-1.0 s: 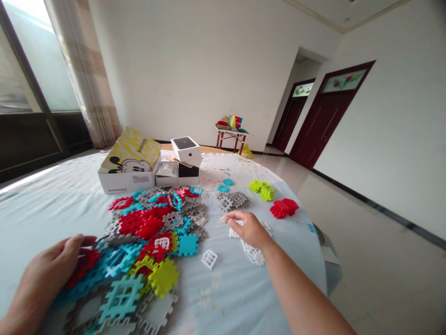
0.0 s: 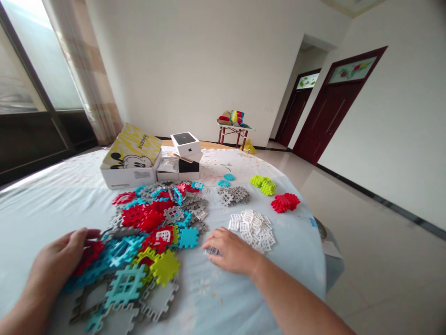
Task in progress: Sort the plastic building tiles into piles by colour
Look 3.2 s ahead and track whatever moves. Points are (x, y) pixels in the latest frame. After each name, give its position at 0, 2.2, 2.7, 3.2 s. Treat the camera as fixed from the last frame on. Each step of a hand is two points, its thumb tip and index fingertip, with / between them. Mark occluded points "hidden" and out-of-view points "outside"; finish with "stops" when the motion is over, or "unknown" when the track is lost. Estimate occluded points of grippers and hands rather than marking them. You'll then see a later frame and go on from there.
lime green square tile: (165, 267) (227, 211) (264, 184) (266, 186)
left hand: (90, 232)/(97, 236) (224, 220)/(220, 204) (265, 191)/(256, 181) (229, 176)/(224, 176)

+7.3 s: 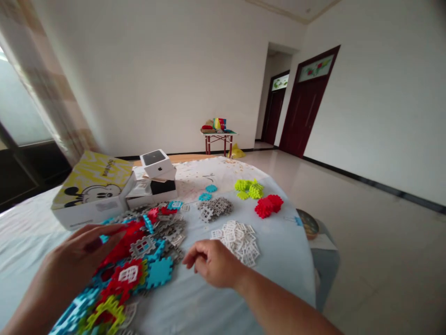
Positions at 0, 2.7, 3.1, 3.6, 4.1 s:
red tile with white lattice piece: (128, 274) (128, 274) (128, 274) (146, 260) (163, 247)
lime green frame tile: (106, 315) (106, 315) (106, 315) outside (102, 319)
left hand: (128, 227)/(130, 225) (123, 262)/(125, 255) (105, 263)/(111, 256) (60, 273)/(60, 267) unknown
right hand: (199, 260)/(183, 264) (250, 221)/(246, 215) (185, 250)/(179, 245) outside/(82, 320) outside/(107, 292)

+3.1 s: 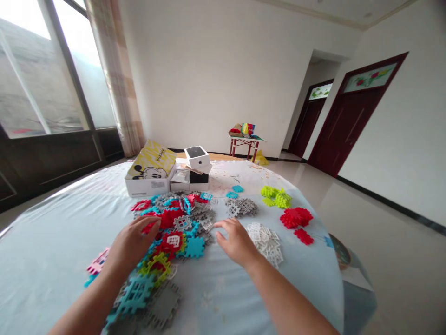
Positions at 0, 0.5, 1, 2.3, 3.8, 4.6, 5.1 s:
red tile with white lattice piece: (172, 242) (187, 234) (201, 225) (210, 227) stops
lime green frame tile: (157, 267) (150, 275) (157, 264) hidden hidden hidden hidden
left hand: (161, 224)/(162, 221) (131, 223)/(129, 220) unknown
right hand: (218, 233)/(213, 227) (142, 297)/(146, 259) (159, 276)/(163, 246) (174, 250)/(175, 234) (228, 193)/(233, 184) (227, 197)/(231, 190) (227, 190)/(233, 182)

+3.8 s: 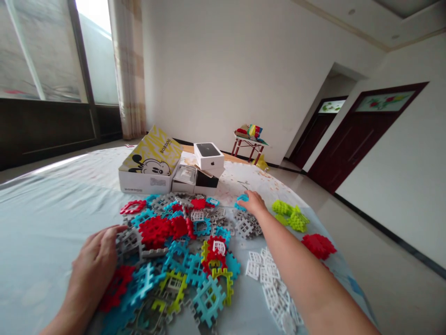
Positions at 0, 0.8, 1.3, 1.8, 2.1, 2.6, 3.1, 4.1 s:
right hand: (239, 203)/(244, 193) (235, 207)/(239, 198) (236, 199)/(243, 190) (225, 210)/(221, 206) (218, 208)/(214, 203) (218, 196)/(216, 197) unknown

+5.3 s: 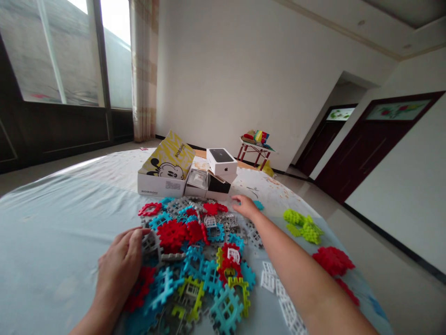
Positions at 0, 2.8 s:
right hand: (235, 207)/(232, 199) (275, 225)/(269, 221)

